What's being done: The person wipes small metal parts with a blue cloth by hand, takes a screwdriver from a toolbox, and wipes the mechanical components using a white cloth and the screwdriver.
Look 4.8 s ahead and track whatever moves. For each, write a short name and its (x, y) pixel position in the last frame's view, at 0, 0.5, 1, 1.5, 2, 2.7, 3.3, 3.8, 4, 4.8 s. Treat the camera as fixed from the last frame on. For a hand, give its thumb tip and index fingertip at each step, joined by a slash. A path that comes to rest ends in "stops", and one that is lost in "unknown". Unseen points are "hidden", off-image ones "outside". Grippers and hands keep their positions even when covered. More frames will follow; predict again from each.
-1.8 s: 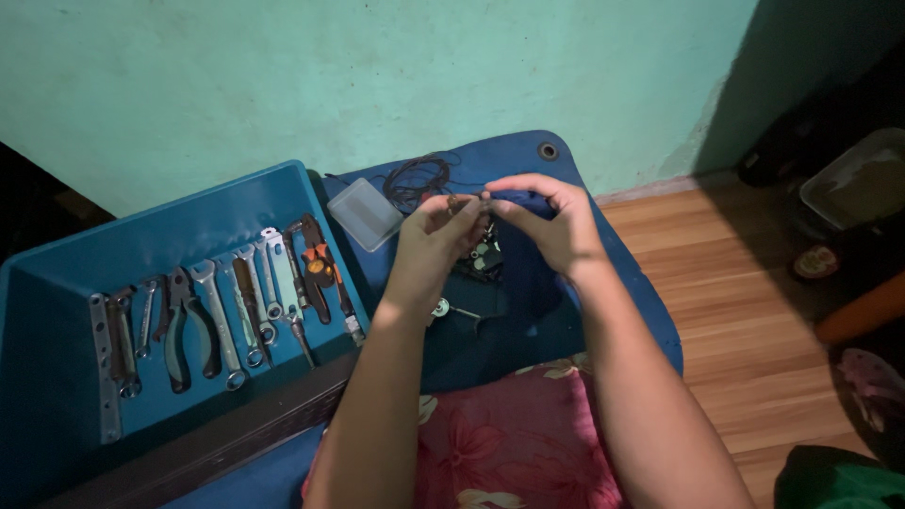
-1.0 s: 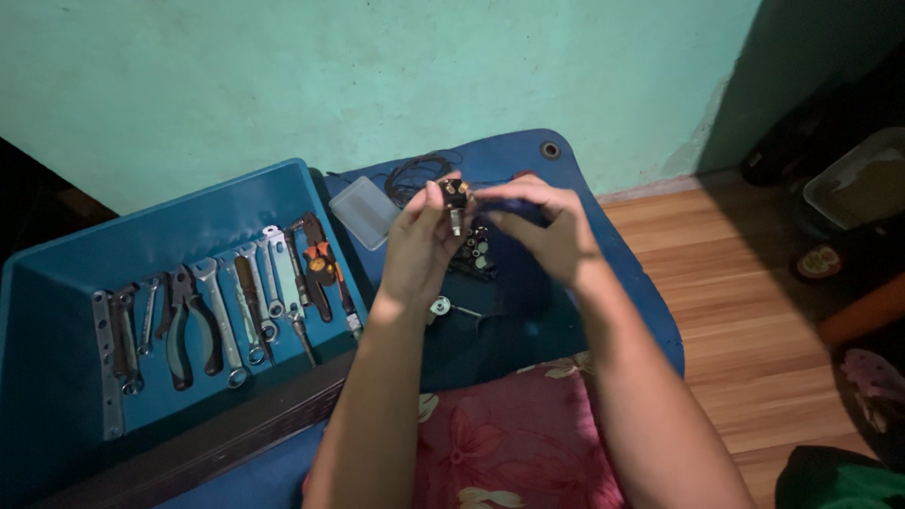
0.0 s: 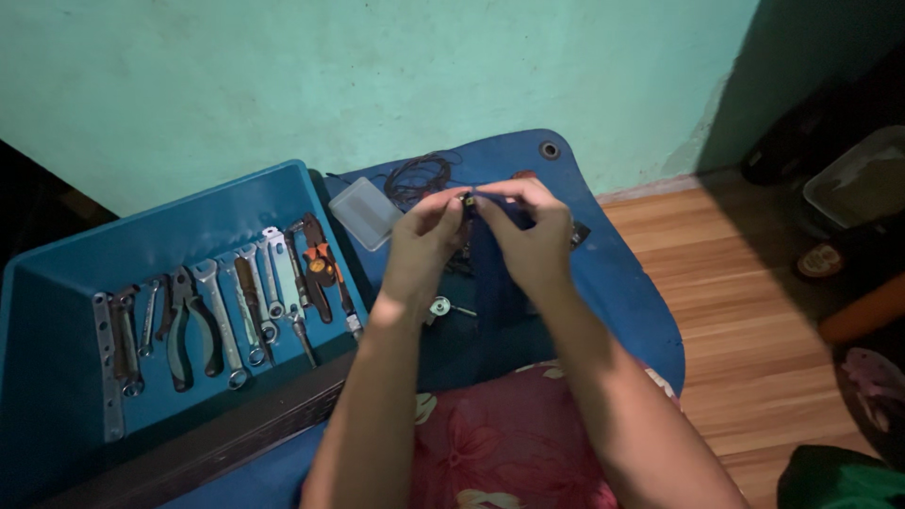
small metal part with brass fittings: (468, 204) (454, 199) (471, 204) (464, 203) (445, 192) (454, 199) (456, 198) (472, 205) stops
dark blue cloth: (493, 257) (482, 254) (501, 257) (491, 249) (476, 254) (482, 253) (474, 245) (500, 240) (497, 234) (507, 232)
left hand: (457, 203)/(471, 193) (443, 199)/(452, 188) (467, 206)/(473, 193) (458, 204)/(456, 190) (432, 190)/(440, 181) (444, 197)/(453, 189) (447, 197)/(447, 186) (473, 208)/(472, 196) (474, 206)/(469, 192) (477, 211)/(474, 199)
right hand: (480, 199)/(483, 189) (468, 217)/(465, 199) (495, 201)/(492, 186) (483, 210)/(497, 179) (460, 215)/(475, 190) (471, 212)/(475, 202) (473, 213)/(470, 195) (497, 194)/(500, 180) (503, 188)/(505, 176) (496, 198)/(501, 176)

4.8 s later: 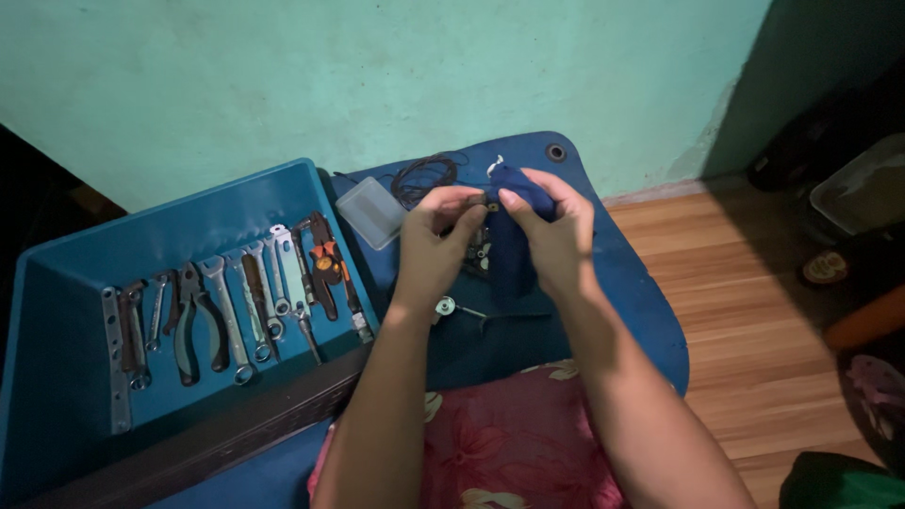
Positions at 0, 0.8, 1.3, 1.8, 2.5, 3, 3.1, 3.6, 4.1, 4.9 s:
small metal part with brass fittings: (484, 204) (472, 198) (471, 196) (475, 201) (475, 212) (464, 210) (471, 211) (469, 206) (473, 204) (479, 214)
dark blue cloth: (513, 230) (495, 223) (496, 232) (503, 236) (508, 223) (504, 234) (512, 229) (505, 231) (515, 231) (514, 231)
left hand: (484, 208)/(481, 197) (464, 201)/(462, 189) (470, 200)/(464, 184) (475, 204)/(469, 188) (463, 201)/(476, 203) (450, 198)/(470, 195) (453, 198)/(474, 195) (460, 197)/(468, 187) (456, 198)/(457, 195) (475, 205)/(482, 187)
right hand: (503, 196)/(509, 174) (498, 192)/(508, 164) (494, 202)/(503, 176) (498, 208)/(512, 165) (490, 204)/(513, 166) (483, 213)/(497, 180) (491, 211)/(510, 175) (484, 219)/(502, 183) (497, 203)/(520, 175) (501, 194)/(514, 176)

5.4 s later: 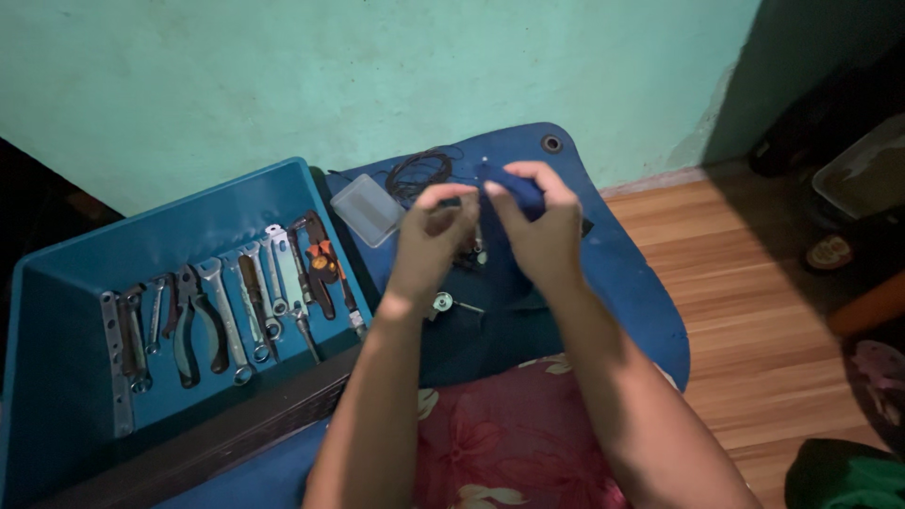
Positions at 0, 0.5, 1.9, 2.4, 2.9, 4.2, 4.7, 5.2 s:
dark blue cloth: (503, 226) (505, 233) (494, 236) (488, 240) (490, 233) stops
left hand: (475, 209)/(475, 194) (476, 211)/(478, 194) (462, 198)/(465, 183) (461, 200)/(468, 190) (454, 198)/(463, 190) (441, 197)/(452, 198) (438, 192)/(445, 191) (450, 196)/(462, 186)
right hand: (493, 184)/(507, 172) (490, 186)/(504, 178) (479, 199)/(488, 195) (482, 195)/(494, 193) (481, 188)/(492, 188) (484, 192)/(495, 179) (477, 203)/(487, 188) (490, 199)/(489, 172)

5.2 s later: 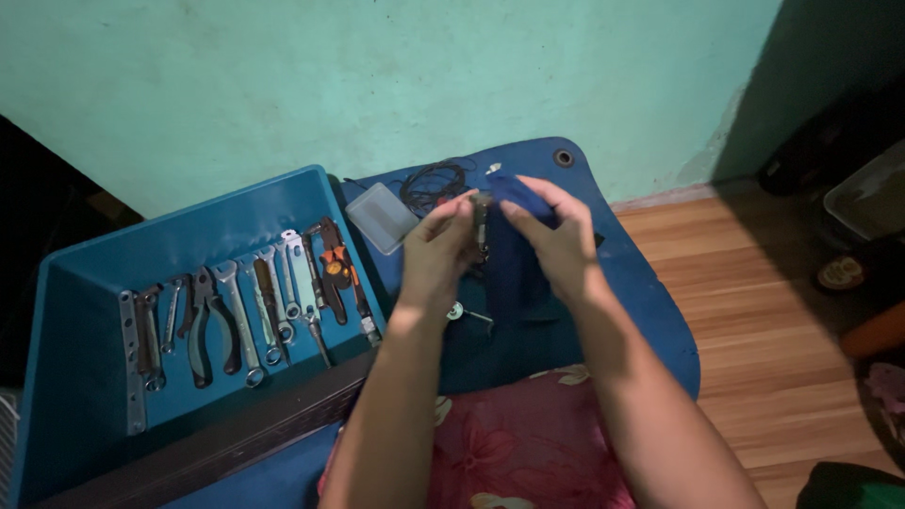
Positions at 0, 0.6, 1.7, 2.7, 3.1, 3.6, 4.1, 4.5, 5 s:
small metal part with brass fittings: (479, 216) (472, 210) (487, 221) (492, 224) (482, 224) (486, 222) (499, 228) (482, 221) (493, 226)
left hand: (466, 205)/(478, 195) (474, 205)/(478, 186) (482, 214)/(488, 200) (479, 220)/(491, 210) (471, 209)/(481, 202) (472, 209)/(482, 199) (484, 216)/(496, 205) (471, 208)/(479, 197) (486, 218)/(495, 205)
right hand: (506, 208)/(505, 182) (493, 218)/(497, 199) (507, 200)/(513, 185) (510, 200)/(516, 186) (499, 206)/(506, 194) (505, 208)/(508, 196) (518, 196)/(520, 184) (498, 208)/(501, 193) (507, 199)/(516, 186)

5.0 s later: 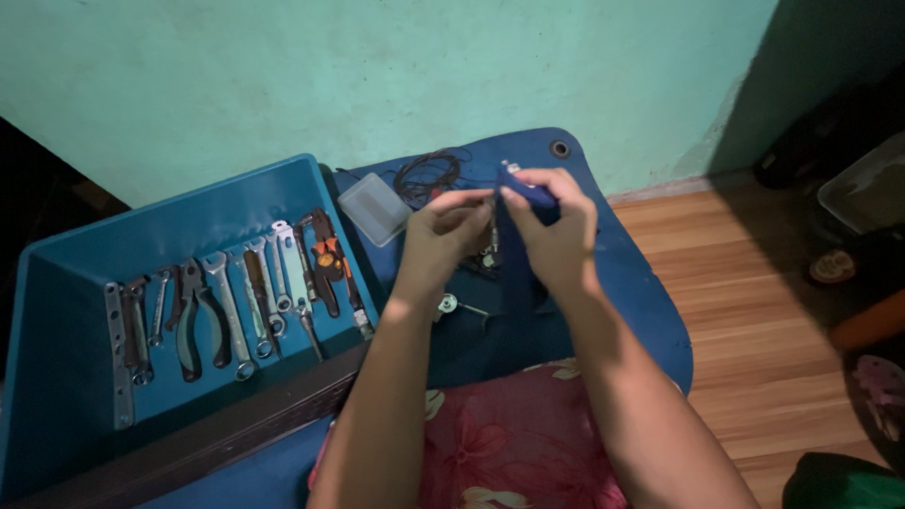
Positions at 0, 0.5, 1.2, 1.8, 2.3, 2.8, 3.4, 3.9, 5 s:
small metal part with brass fittings: (491, 218) (479, 210) (476, 209) (475, 214) (469, 211) (477, 214) (476, 215) (484, 218) (472, 202)
dark blue cloth: (518, 238) (508, 246) (506, 245) (504, 250) (499, 252) (505, 251) (507, 250) (515, 250) (506, 254)
left hand: (484, 209)/(493, 195) (471, 202)/(478, 187) (471, 198)/(474, 187) (466, 199)/(473, 190) (457, 194)/(465, 187) (468, 199)/(474, 189) (469, 197)/(476, 190) (473, 199)/(480, 193) (466, 193)/(468, 181)
right hand: (506, 190)/(515, 176) (492, 200)/(497, 187) (493, 201)/(492, 185) (491, 208)/(489, 183) (486, 219)/(474, 176) (492, 205)/(495, 190) (491, 203)/(494, 188) (498, 192)/(499, 180) (482, 203)/(485, 189)

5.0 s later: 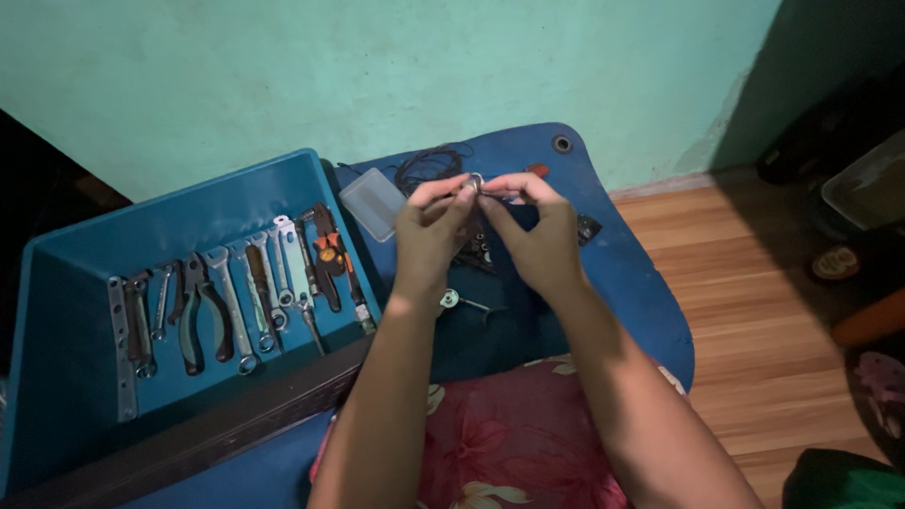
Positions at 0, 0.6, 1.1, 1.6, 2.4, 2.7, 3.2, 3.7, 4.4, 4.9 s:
small metal part with brass fittings: (474, 198) (489, 213) (479, 209) (481, 205) (475, 201) (493, 210) (476, 198) (476, 200) (490, 197) (495, 198)
left hand: (468, 190)/(470, 177) (476, 205)/(479, 193) (468, 195)/(475, 186) (465, 191)/(481, 182) (468, 188)/(483, 186) (485, 205)/(495, 200) (469, 192)/(482, 188) (469, 189)/(484, 180) (492, 202)/(500, 192) (499, 213)/(495, 186)
right hand: (484, 199)/(487, 185) (501, 188)/(503, 178) (487, 200)/(491, 188) (495, 192)/(497, 178) (484, 201)/(490, 192) (509, 181)/(513, 172) (492, 195)/(494, 181) (494, 191)/(498, 180) (511, 182)/(515, 169) (520, 182)/(521, 172)

